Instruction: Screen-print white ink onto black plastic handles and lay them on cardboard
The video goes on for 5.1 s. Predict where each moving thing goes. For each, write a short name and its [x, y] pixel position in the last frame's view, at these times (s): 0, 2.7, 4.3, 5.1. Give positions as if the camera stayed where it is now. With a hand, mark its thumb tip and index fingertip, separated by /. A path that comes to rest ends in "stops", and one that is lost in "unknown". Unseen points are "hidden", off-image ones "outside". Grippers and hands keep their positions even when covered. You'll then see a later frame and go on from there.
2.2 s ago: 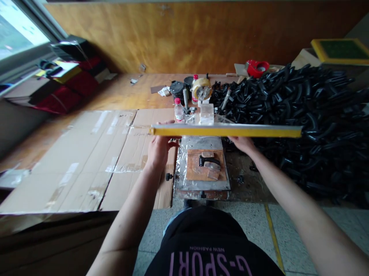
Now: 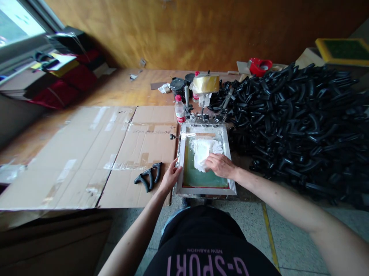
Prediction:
aluminum screen-printing frame with yellow edge: [205, 159] [211, 155] [217, 133] [221, 115]
small ink-covered squeegee: [208, 162] [208, 125] [208, 125] hidden
left hand: [182, 167]/[179, 160] [170, 151]/[179, 152] [162, 124]/[175, 124] [209, 177]/[210, 180]
right hand: [209, 162]/[208, 165] [223, 152]/[221, 151] unknown

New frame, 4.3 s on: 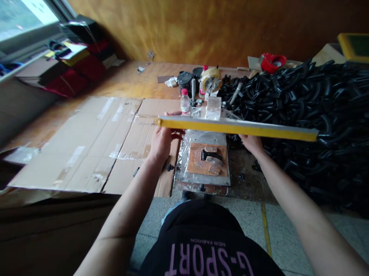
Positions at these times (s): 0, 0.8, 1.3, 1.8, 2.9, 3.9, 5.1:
aluminum screen-printing frame with yellow edge: [222, 127] [227, 111] [227, 111] [226, 106] [227, 105] [226, 107] hidden
left hand: [167, 115]/[180, 116] [210, 172]/[211, 175] [194, 143]/[192, 139] [166, 106]/[181, 113] stops

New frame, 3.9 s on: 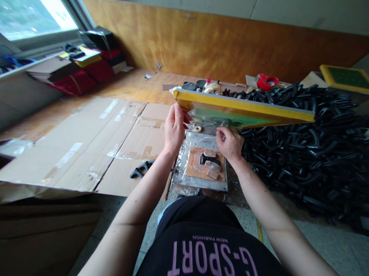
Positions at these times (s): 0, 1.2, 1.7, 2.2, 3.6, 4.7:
aluminum screen-printing frame with yellow edge: [228, 114] hidden hidden [250, 110] [229, 115] [229, 115]
white wiping tissue: hidden hidden hidden [244, 127] [225, 163] [205, 166]

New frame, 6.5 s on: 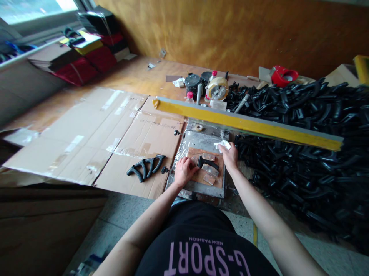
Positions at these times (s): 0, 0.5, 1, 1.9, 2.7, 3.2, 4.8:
aluminum screen-printing frame with yellow edge: [228, 126] [228, 126] [228, 126] [228, 126] [229, 127] [209, 163] [223, 133]
white wiping tissue: [223, 145] [240, 115] hidden hidden hidden hidden hidden
left hand: [198, 168]/[192, 167] [196, 168]/[192, 166] [196, 167]/[192, 166] [194, 163]/[192, 168] [167, 108]/[174, 126] [172, 154]/[178, 153] [169, 115]/[181, 119]
right hand: [219, 146]/[222, 145] [238, 117]/[237, 116] [225, 154]/[225, 155] [267, 162]/[263, 163] [207, 164]/[202, 163] [239, 154]/[233, 150] [238, 142]/[237, 142]

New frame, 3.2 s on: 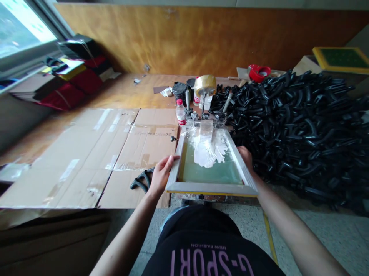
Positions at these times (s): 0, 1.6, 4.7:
aluminum screen-printing frame with yellow edge: [209, 159] [216, 129] [218, 120]
black plastic handle: hidden [206, 160] [193, 163]
left hand: [174, 157]/[179, 156] [165, 121]/[176, 123] [197, 165]/[192, 169]
right hand: [235, 146]/[229, 144] [232, 136]/[231, 137] [238, 124]/[238, 121]

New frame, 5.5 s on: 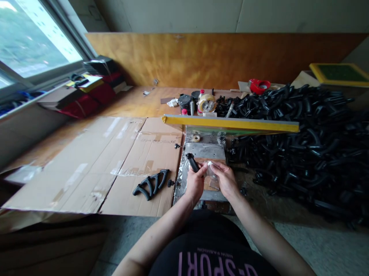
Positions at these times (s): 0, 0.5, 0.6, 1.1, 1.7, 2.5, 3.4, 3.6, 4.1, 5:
black plastic handle: [193, 163] [164, 143] [156, 136] [155, 134] [157, 134] [157, 134] [206, 179] [208, 179] stops
white wiping tissue: [210, 167] [208, 148] [208, 145] [207, 142] [207, 142] [207, 144] [221, 166] [215, 175] [209, 174] [208, 174]
left hand: [207, 165]/[203, 168] [185, 141]/[181, 136] [181, 133]/[178, 128] [180, 130]/[180, 127] [181, 129]/[180, 130] [180, 129]/[179, 132] [209, 185]/[202, 182] stops
right hand: [210, 165]/[209, 162] [208, 143]/[209, 142] [209, 140]/[210, 139] [209, 136]/[210, 136] [208, 135]/[210, 135] [209, 138]/[210, 138] [222, 167]/[218, 165] [219, 177]/[213, 177] [209, 176]/[210, 177] [207, 172]/[206, 176]

